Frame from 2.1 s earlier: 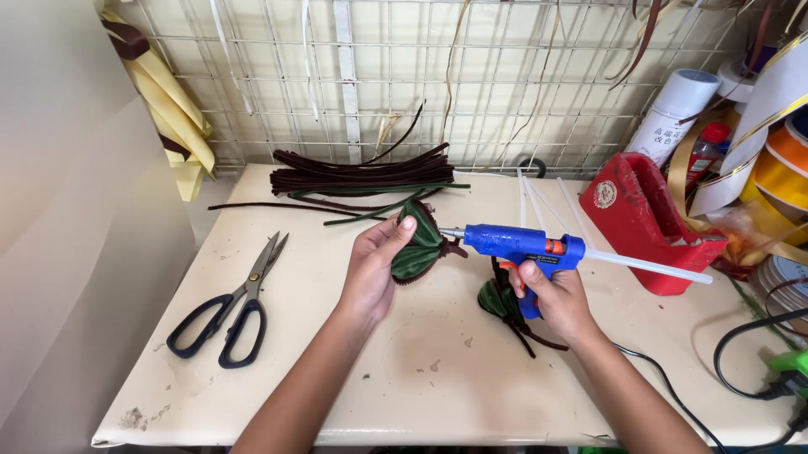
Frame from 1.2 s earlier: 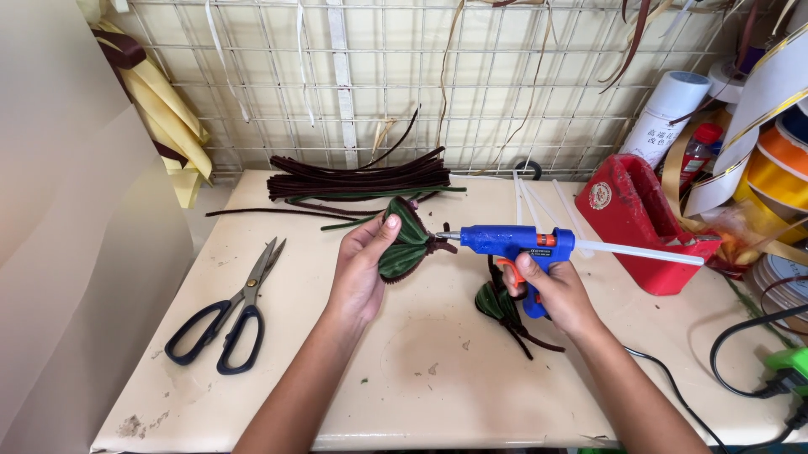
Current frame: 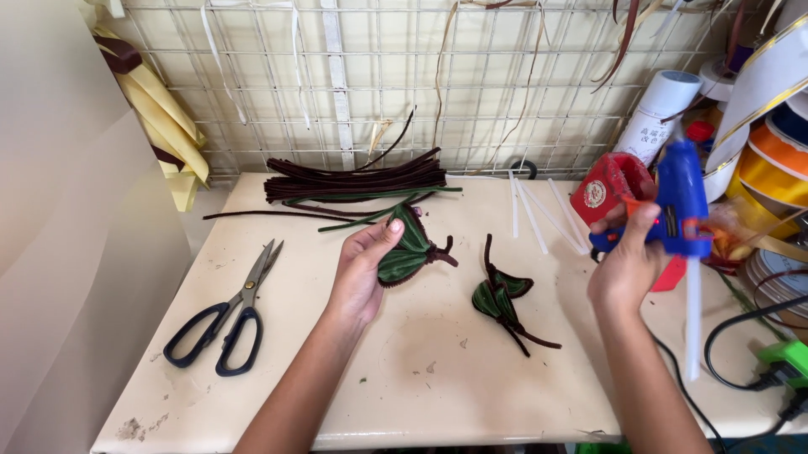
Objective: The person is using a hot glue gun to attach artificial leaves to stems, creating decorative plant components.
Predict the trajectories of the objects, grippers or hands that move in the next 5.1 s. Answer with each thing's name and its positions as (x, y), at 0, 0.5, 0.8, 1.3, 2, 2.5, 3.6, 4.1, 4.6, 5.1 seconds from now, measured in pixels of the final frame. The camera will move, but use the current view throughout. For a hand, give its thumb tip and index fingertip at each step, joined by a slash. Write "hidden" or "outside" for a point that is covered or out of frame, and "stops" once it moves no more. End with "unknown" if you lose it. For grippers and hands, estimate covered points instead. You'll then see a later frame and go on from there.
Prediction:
blue hot glue gun: (679, 208) (697, 165) (697, 163) (666, 182) (676, 201) stops
pair of green pipe-cleaner leaves: (407, 247) (405, 247) (403, 246) (402, 247) (400, 240) (385, 240) (358, 244) stops
single green pipe-cleaner leaf: (487, 300) (487, 300) (487, 300) (487, 300) (498, 250) (515, 243) (522, 247) (497, 268) (468, 287) (468, 303)
left hand: (400, 224)/(409, 221) (400, 223)/(411, 219) (399, 221)/(405, 227) (399, 223)/(406, 222) (396, 214)/(402, 220) (386, 229)/(382, 233) (362, 238)/(322, 226) (471, 273)/(478, 249) (449, 269)/(468, 253) (462, 289)/(495, 266)
right hand: (654, 203)/(629, 207) (678, 173)/(717, 194) (689, 163)/(726, 184) (662, 186)/(695, 182) (496, 277)/(497, 267) (503, 265)/(505, 249) (512, 261)/(517, 221) (497, 276)/(498, 266) (473, 310)/(458, 317) (461, 310)/(450, 325)

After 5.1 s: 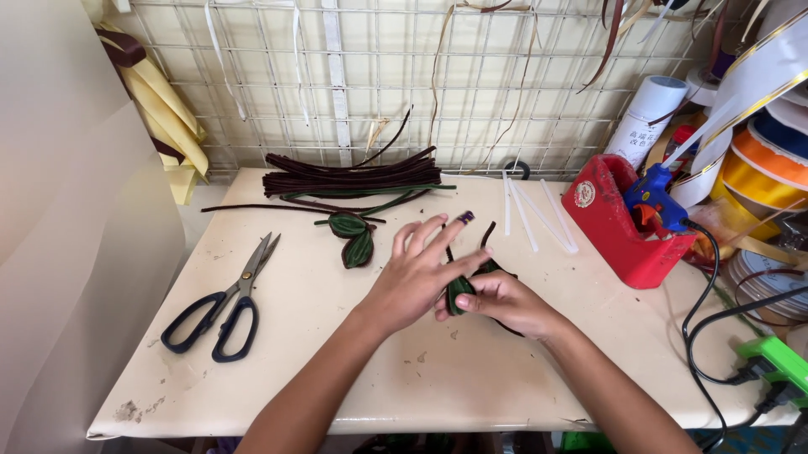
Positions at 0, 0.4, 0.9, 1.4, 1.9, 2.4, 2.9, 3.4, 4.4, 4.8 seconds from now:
pair of green pipe-cleaner leaves: (353, 237) (353, 237) (353, 237) (353, 237) (353, 237) (353, 237) (353, 237) (353, 237) (443, 249) (446, 248)
single green pipe-cleaner leaf: (460, 294) (461, 292) (463, 292) (457, 279) (469, 261) (482, 271) (489, 275) (491, 249) (552, 236) (533, 252)
left hand: (453, 279)/(486, 257) (449, 287)/(485, 254) (448, 277)/(478, 252) (438, 261)/(459, 245) (445, 270)/(450, 256) (479, 294)/(472, 300) (490, 306)/(486, 302) (337, 194)/(296, 187) (431, 263)/(433, 256) (438, 257)/(438, 250)
right hand: (452, 298)/(442, 312) (450, 295)/(450, 313) (456, 292)/(440, 306) (455, 304)/(440, 307) (495, 265)/(475, 258) (497, 258)/(480, 253) (495, 250)/(481, 241) (505, 250)/(499, 227) (552, 251)/(568, 231) (533, 273)/(550, 252)

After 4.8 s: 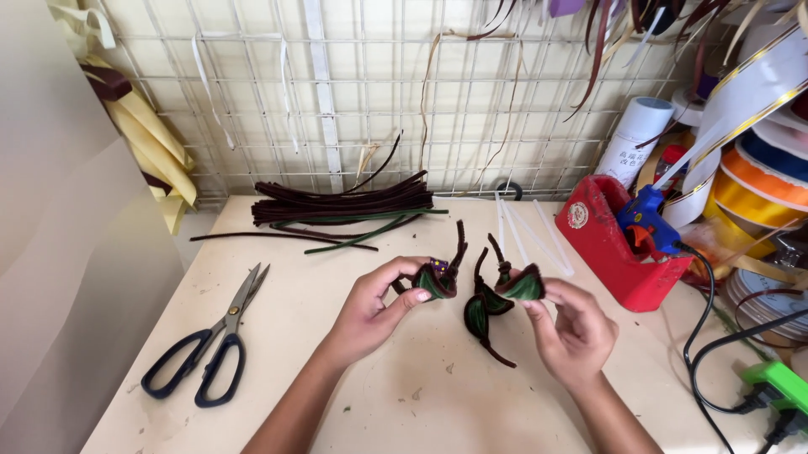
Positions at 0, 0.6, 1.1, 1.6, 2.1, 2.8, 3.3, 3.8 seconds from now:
pair of green pipe-cleaner leaves: (434, 281) (436, 300) (439, 308) (437, 308) (436, 305) (453, 299) (452, 301) (436, 283)
single green pipe-cleaner leaf: (523, 285) (499, 274) (483, 278) (479, 278) (479, 279) (498, 303) (496, 310) (481, 281)
left hand: (427, 291)/(427, 283) (428, 290)/(436, 284) (431, 293)/(437, 288) (432, 294)/(438, 287) (431, 293)/(437, 286) (434, 306)/(437, 306) (430, 308)/(437, 309) (428, 285)/(430, 275)
right hand: (525, 305)/(541, 283) (507, 293)/(524, 262) (497, 293)/(512, 262) (492, 291)/(504, 264) (490, 293)/(501, 267) (493, 309)/(494, 298) (490, 306)/(488, 306) (475, 299)/(469, 284)

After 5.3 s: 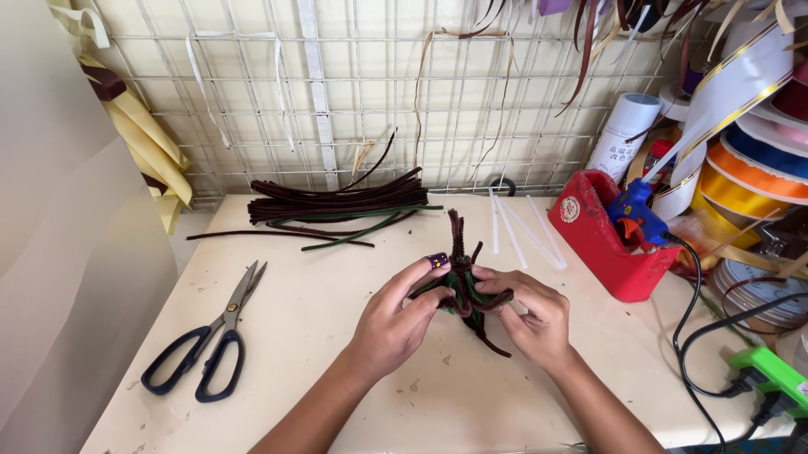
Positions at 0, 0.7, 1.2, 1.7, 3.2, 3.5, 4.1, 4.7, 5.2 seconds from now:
pair of green pipe-cleaner leaves: (449, 291) (449, 293) (439, 284) (432, 284) (457, 312) (436, 279) (448, 291) (453, 308) (453, 304)
single green pipe-cleaner leaf: (489, 298) (488, 302) (482, 270) (469, 266) (495, 323) (477, 274) (495, 298) (496, 318) (491, 315)
left hand: (439, 295)/(448, 293) (440, 297)/(452, 298) (439, 289)/(439, 280) (431, 284)/(431, 276) (437, 310)/(446, 306) (437, 287)/(439, 280) (443, 299)/(446, 287) (432, 307)/(445, 309) (430, 304)/(449, 298)
right hand: (482, 294)/(478, 288) (478, 300)/(476, 292) (482, 289)/(475, 281) (482, 280)/(479, 259) (498, 314)/(491, 309) (473, 296)/(470, 271) (492, 309)/(489, 292) (501, 325)/(491, 312) (495, 321)/(487, 307)

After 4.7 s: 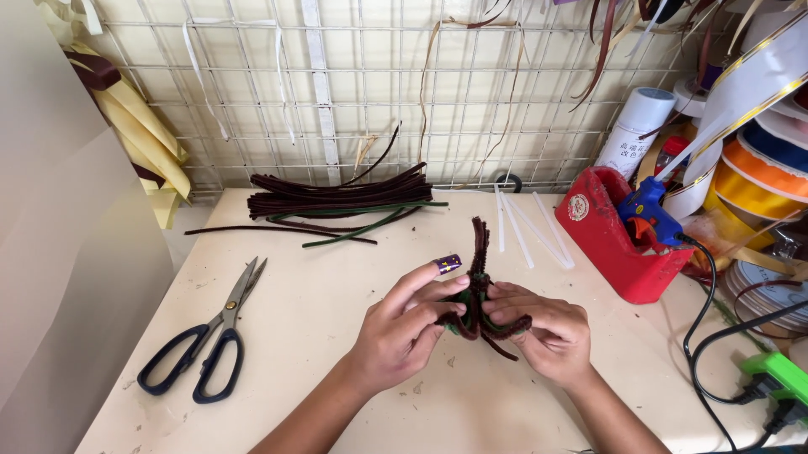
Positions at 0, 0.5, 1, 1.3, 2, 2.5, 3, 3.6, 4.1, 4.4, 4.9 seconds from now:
pair of green pipe-cleaner leaves: (460, 314) (459, 310) (449, 291) (441, 283) (440, 287) (434, 294) (458, 297) (463, 309) (463, 309) (465, 311) (463, 305)
single green pipe-cleaner leaf: (504, 325) (499, 321) (500, 294) (488, 274) (481, 277) (472, 277) (504, 294) (506, 313) stops
left hand: (437, 312)/(451, 315) (435, 309)/(456, 304) (444, 301)/(451, 280) (445, 289)/(444, 285) (445, 290)/(441, 282) (439, 287)/(438, 284) (453, 308)/(452, 306) (448, 317)/(458, 313) (448, 317)/(459, 314) (449, 317)/(460, 315) (453, 317)/(461, 307)
right hand: (510, 333)/(499, 318) (504, 328)/(494, 314) (497, 312)/(491, 293) (494, 292)/(487, 285) (489, 287)/(479, 281) (485, 279)/(472, 279) (519, 302)/(501, 292) (518, 325)/(502, 311) stops

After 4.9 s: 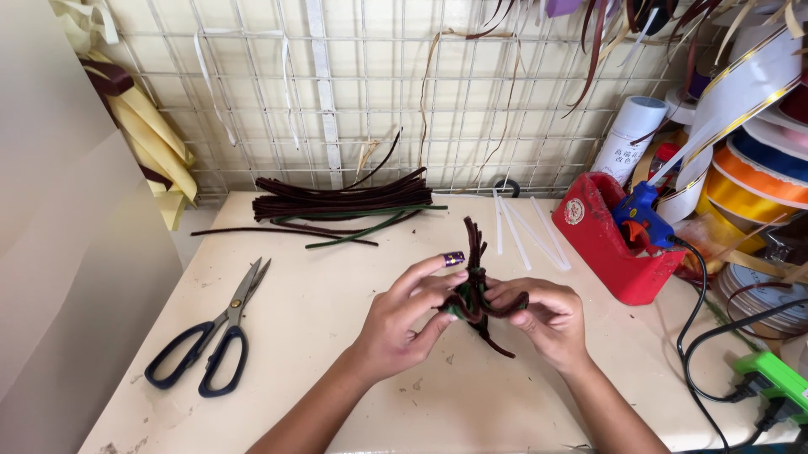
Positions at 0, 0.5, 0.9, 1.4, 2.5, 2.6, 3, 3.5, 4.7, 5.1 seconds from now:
pair of green pipe-cleaner leaves: (461, 300) (459, 302) (456, 300) (458, 298) (466, 307) (467, 309) (465, 316) (472, 322) stops
single green pipe-cleaner leaf: (505, 305) (508, 310) (503, 309) (498, 303) (506, 319) (506, 324) (514, 322) (519, 328) (513, 324) (517, 330)
left hand: (451, 312)/(459, 302) (450, 312)/(457, 304) (450, 310)/(454, 302) (455, 308)/(457, 295) (454, 314)/(465, 309) (452, 317)/(465, 312) (452, 318)/(468, 320) stops

